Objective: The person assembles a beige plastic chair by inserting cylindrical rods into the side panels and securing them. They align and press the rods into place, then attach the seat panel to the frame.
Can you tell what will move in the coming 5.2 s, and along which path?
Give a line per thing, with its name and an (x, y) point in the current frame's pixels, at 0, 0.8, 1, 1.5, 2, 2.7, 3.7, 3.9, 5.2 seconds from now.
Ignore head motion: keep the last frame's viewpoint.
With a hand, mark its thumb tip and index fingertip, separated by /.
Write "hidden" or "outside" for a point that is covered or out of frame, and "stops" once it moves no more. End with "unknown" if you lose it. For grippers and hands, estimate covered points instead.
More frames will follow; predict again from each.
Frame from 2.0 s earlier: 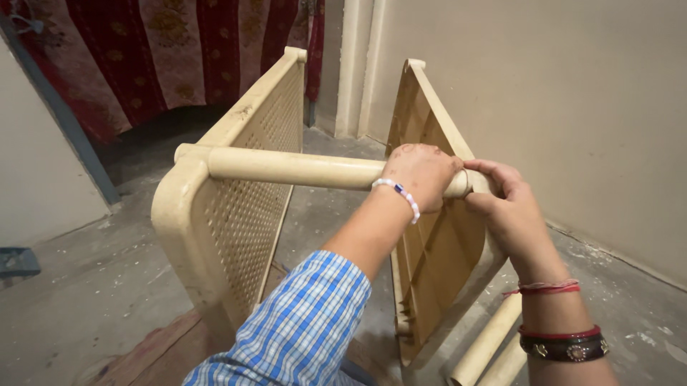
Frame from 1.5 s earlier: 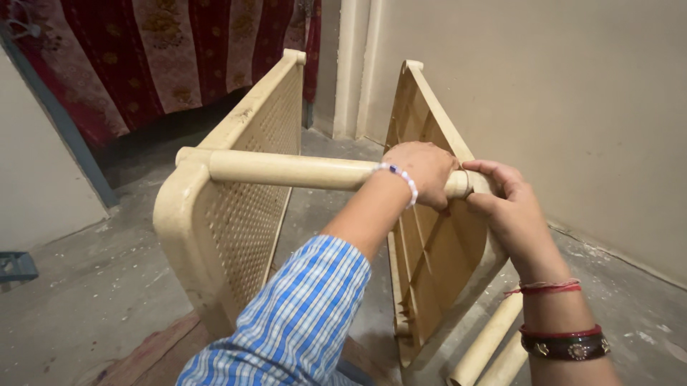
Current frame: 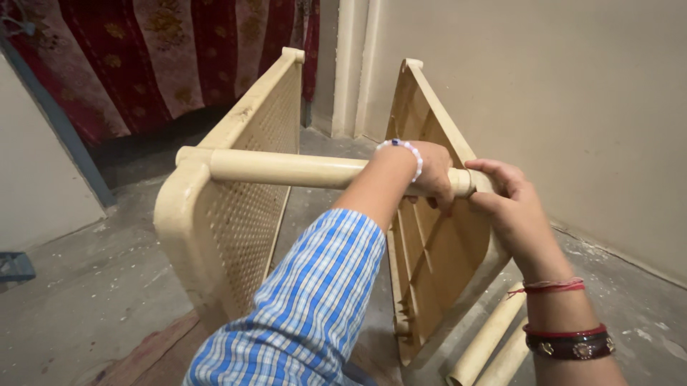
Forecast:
left hand: (445, 214)/(435, 200) (441, 184)/(452, 174) (438, 190)/(451, 176) (446, 212)/(439, 189) (451, 178)/(458, 167) (443, 212)/(447, 185) (446, 185)/(457, 172) (443, 193)/(455, 174) (438, 173)/(456, 149)

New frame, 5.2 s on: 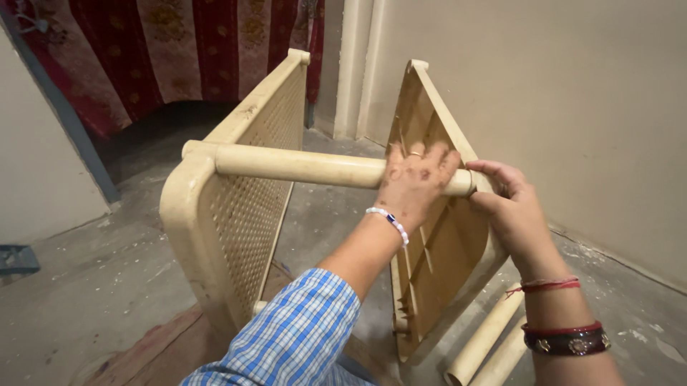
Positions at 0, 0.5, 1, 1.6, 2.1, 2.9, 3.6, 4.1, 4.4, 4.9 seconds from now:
left hand: (437, 174)/(455, 151) (430, 177)/(440, 170) (427, 211)/(433, 178) (434, 179)/(450, 168) (431, 210)/(449, 167) (436, 190)/(454, 165) (439, 213)/(442, 186) (439, 175)/(449, 164) (431, 186)/(441, 172) (434, 209)/(436, 185)

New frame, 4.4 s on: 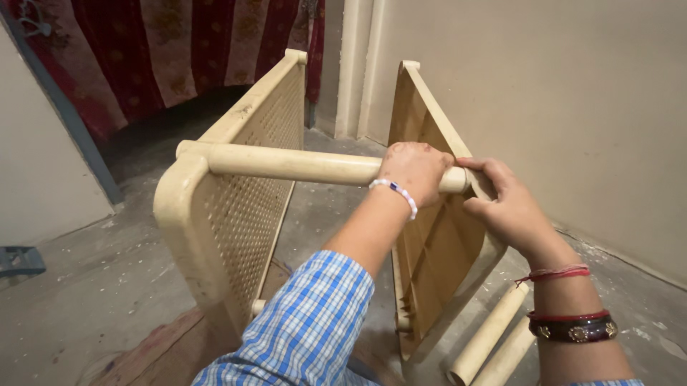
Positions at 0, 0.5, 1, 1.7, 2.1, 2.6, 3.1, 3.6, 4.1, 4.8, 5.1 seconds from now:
beige plastic rod: (337, 169) (335, 167) (339, 168) (338, 167) (341, 183) (340, 184) (341, 185) (343, 187) (344, 186) (345, 192) (346, 196)
solid beige ribbed panel: (432, 222) (430, 219) (430, 223) (430, 220) (427, 208) (432, 213) (433, 207) (447, 210) (464, 209) (481, 205) (479, 192)
left hand: (431, 188)/(440, 173) (433, 211)/(436, 187) (441, 179)/(451, 165) (433, 190)/(439, 175) (427, 218)/(429, 204) (426, 217)/(431, 206) (428, 221)/(438, 206) (434, 225)/(440, 204) (435, 222)/(441, 201) (433, 225)/(444, 209) (437, 231)/(444, 215)
right hand: (470, 204)/(459, 164) (472, 204)/(458, 163) (472, 201)/(461, 163) (473, 201)/(460, 163) (477, 201)/(463, 161) (488, 201)/(476, 162) (491, 224)/(520, 176) (497, 265)/(537, 232) (526, 267)/(558, 233) (567, 238)/(592, 211) (584, 234)/(607, 202)

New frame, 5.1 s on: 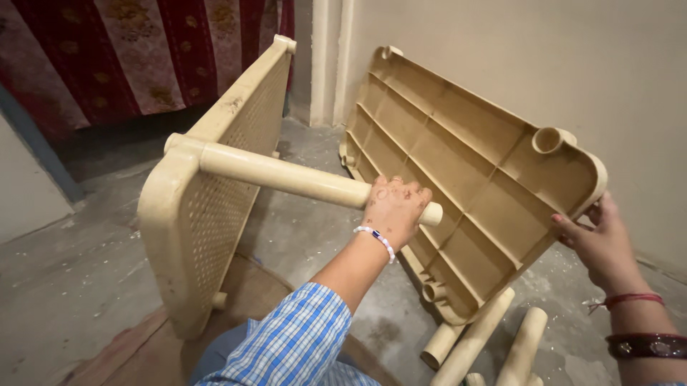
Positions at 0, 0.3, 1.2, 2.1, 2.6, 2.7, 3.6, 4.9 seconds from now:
beige plastic rod: (323, 187) (326, 190) (334, 197) (358, 200) (363, 203) (366, 207) (348, 193) (324, 180)
solid beige ribbed panel: (456, 178) (454, 167) (445, 165) (436, 168) (440, 167) (441, 167) (436, 164) (446, 180)
perforated beige panel: (221, 191) (224, 191) (228, 189) (243, 184) (245, 187) (249, 189) (231, 182) (215, 186)
left hand: (415, 219)/(422, 202) (416, 222)/(426, 208) (419, 236)/(429, 217) (387, 209)/(391, 203) (373, 214)/(383, 201) (375, 213)/(381, 204) (361, 202)/(367, 191) (335, 203)/(339, 178)
right hand: (555, 216)/(576, 185) (567, 204)/(585, 175) (586, 189)/(621, 166) (581, 185)/(585, 151) (587, 188)/(589, 149) (585, 188)/(589, 146) (583, 184)/(583, 151) (605, 200)/(604, 187)

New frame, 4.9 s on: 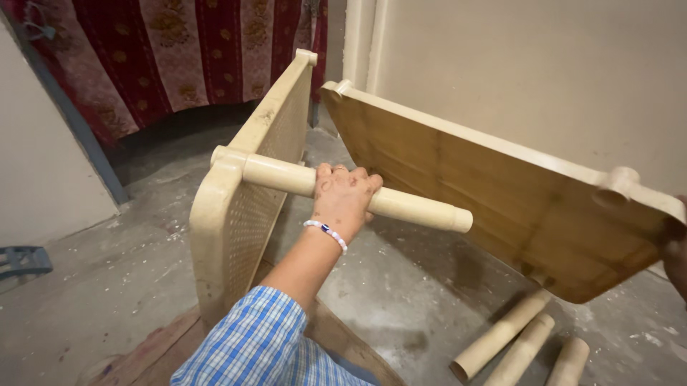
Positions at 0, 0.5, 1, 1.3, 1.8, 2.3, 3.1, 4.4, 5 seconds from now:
beige plastic rod: (356, 193) (363, 203) (364, 213) (365, 208) (369, 215) (367, 215) (367, 214) (362, 205) (359, 204)
solid beige ribbed panel: (478, 195) (481, 216) (484, 235) (485, 246) (461, 246) (457, 262) (460, 269) (383, 267) (383, 267)
perforated beige panel: (253, 195) (256, 198) (255, 198) (260, 198) (264, 198) (265, 200) (263, 198) (242, 169) (247, 180)
left hand: (367, 216)/(371, 191) (372, 226)/(378, 203) (375, 236)/(382, 215) (375, 233)/(383, 208) (380, 237)/(390, 213) (379, 236)/(390, 215) (378, 234)/(391, 212) (304, 185)/(318, 162) (263, 136)/(246, 139)

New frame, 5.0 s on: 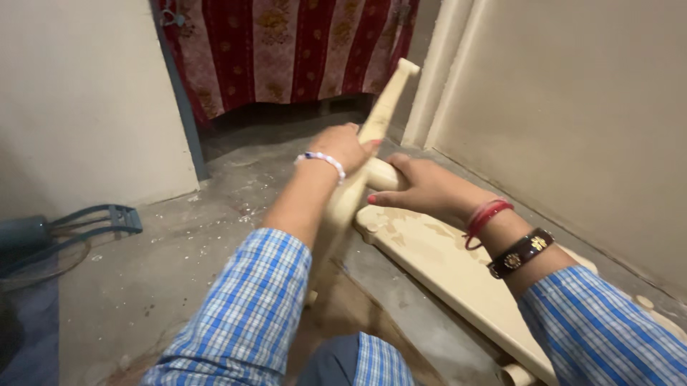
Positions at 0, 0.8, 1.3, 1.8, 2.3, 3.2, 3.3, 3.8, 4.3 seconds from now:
beige plastic rod: (474, 222) (470, 222) (469, 228) (476, 228) (468, 230) (545, 203) (539, 208) (547, 212) (536, 208)
perforated beige panel: (354, 180) (352, 177) (353, 176) (356, 177) (358, 174) (379, 201) (380, 201) (388, 194) (382, 191)
left hand: (372, 139)/(351, 139) (357, 130)/(352, 146) (357, 131)/(352, 147) (358, 131)/(353, 147) (365, 134)/(353, 152) (410, 148)/(398, 151) (407, 152)/(383, 147) (411, 160)/(404, 140) (392, 158)/(398, 143)
right hand: (377, 203)/(387, 173) (367, 193)/(370, 170) (362, 187)/(376, 168) (368, 196)/(371, 175) (370, 189)/(380, 165) (435, 198)/(414, 158) (431, 203)/(408, 165) (410, 216)/(409, 196) (397, 191)/(401, 168)

